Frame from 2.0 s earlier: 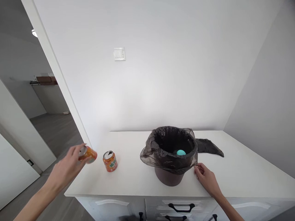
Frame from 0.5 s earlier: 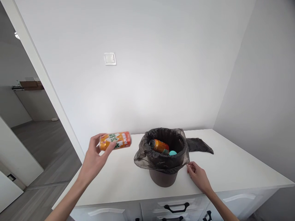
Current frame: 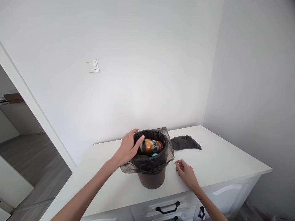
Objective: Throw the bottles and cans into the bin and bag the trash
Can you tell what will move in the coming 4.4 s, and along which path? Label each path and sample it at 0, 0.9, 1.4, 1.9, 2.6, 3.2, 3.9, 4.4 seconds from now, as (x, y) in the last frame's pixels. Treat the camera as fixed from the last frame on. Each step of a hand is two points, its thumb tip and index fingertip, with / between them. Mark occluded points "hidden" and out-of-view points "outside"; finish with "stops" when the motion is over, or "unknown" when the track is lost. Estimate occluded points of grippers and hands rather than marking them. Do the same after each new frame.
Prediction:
black trash bag with bottles and cans: (149, 153) (144, 157) (135, 161) (132, 154) (136, 160) (135, 156) (137, 154) (135, 155)
left hand: (142, 138)/(139, 131) (127, 144)/(131, 146) (109, 149)/(108, 147) (79, 155)/(70, 149) (111, 169)/(116, 155) (104, 134)/(103, 138) (137, 128)/(134, 136) (135, 134)/(136, 138)
right hand: (176, 163)/(175, 165) (158, 143)/(159, 143) (155, 141)/(159, 141) (185, 146)/(192, 153) (161, 156)/(160, 146) (156, 120)/(155, 126) (142, 132)/(140, 140) (134, 140)/(134, 136)

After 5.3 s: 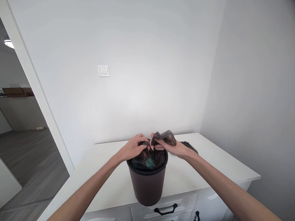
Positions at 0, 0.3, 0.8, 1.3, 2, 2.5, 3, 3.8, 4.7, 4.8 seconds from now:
black trash bag with bottles and cans: (149, 155) (149, 154) (147, 154) (146, 155) (144, 157) (146, 146) (200, 130) (211, 157) (208, 161) (208, 161)
small mauve waste bin: (148, 180) (148, 180) (148, 180) (148, 180) (148, 180) (144, 183) (145, 167) (140, 153) stops
left hand: (148, 145)/(151, 150) (147, 142)/(148, 147) (146, 130)/(153, 140) (140, 130)/(142, 136) (137, 133)/(138, 140) (141, 174)/(127, 143) (143, 171)/(138, 163) (141, 161)/(132, 147) (120, 178)/(116, 172) (121, 178)/(116, 172)
right hand: (153, 138)/(151, 143) (163, 148)/(150, 143) (156, 138)/(148, 142) (160, 148)/(150, 148) (150, 153)/(143, 148) (150, 127)/(149, 127) (216, 119)/(215, 120) (197, 165)/(190, 156) (166, 170)/(166, 161) (166, 170)/(166, 162)

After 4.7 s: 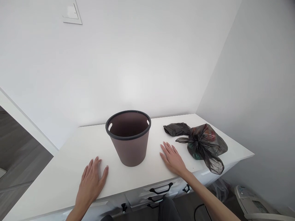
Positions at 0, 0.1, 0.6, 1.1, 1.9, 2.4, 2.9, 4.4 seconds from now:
spare black bin liner: (177, 129) (177, 129) (177, 129) (177, 129) (177, 130) (175, 134) (166, 171) outside
left hand: (106, 169)/(101, 161) (107, 169)/(101, 161) (106, 171)/(101, 162) (105, 172)/(101, 164) (105, 171)/(102, 164) (105, 171)/(102, 164) (107, 180)/(107, 173) outside

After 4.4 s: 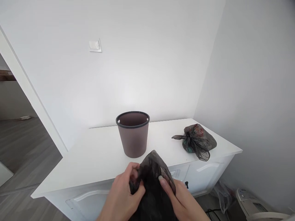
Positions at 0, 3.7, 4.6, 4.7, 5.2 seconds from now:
spare black bin liner: (153, 187) (149, 114) (138, 125) (138, 124) (131, 125)
left hand: (142, 180)/(142, 172) (141, 122)/(138, 122) (122, 115)/(123, 114) (120, 112)/(123, 112) (115, 114)/(124, 123)
right hand: (161, 178)/(155, 189) (181, 104)/(181, 101) (125, 128)/(128, 129) (123, 118)/(123, 122) (143, 113)/(140, 119)

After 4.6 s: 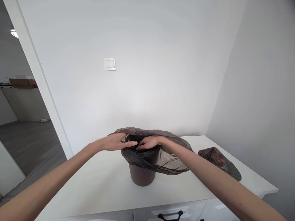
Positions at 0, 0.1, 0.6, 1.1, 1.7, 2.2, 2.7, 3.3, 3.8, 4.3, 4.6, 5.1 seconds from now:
small mauve waste bin: (142, 169) (142, 169) (142, 169) (142, 169) (143, 163) (175, 142) (184, 140) stops
spare black bin liner: (152, 152) (153, 152) (144, 147) (144, 150) (143, 153) (176, 134) (186, 133) stops
left hand: (136, 142)/(136, 137) (134, 139)/(136, 134) (127, 136)/(136, 143) (121, 174)/(125, 173) (111, 178)/(110, 169) stops
right hand: (137, 152)/(139, 152) (136, 143)/(135, 145) (156, 133)/(152, 139) (167, 176)/(160, 171) (148, 159)/(146, 155) (178, 134)/(178, 133) (172, 166)/(166, 161) (167, 175)/(165, 165) unknown

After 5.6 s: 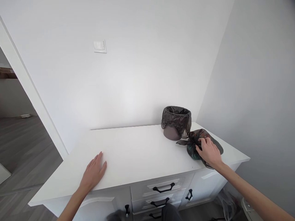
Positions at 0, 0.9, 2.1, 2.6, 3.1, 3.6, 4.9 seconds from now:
black trash bag with bottles and cans: (205, 145) (171, 161) (159, 163) (142, 161) (141, 171) (146, 175) (142, 165)
clear bottle with teal cap: hidden hidden hidden hidden hidden (138, 178) (98, 144)
left hand: (105, 162)/(102, 153) (134, 163)/(135, 161) (145, 156)/(143, 159) (116, 160)/(115, 165) (120, 174)/(119, 166) (124, 189)/(127, 196) (99, 131)/(93, 134)
right hand: (198, 145)/(199, 141) (162, 153)/(161, 158) (155, 148)/(154, 147) (152, 140)/(155, 139) (164, 157)/(160, 157) (170, 171)/(166, 167) (169, 156)/(168, 157)

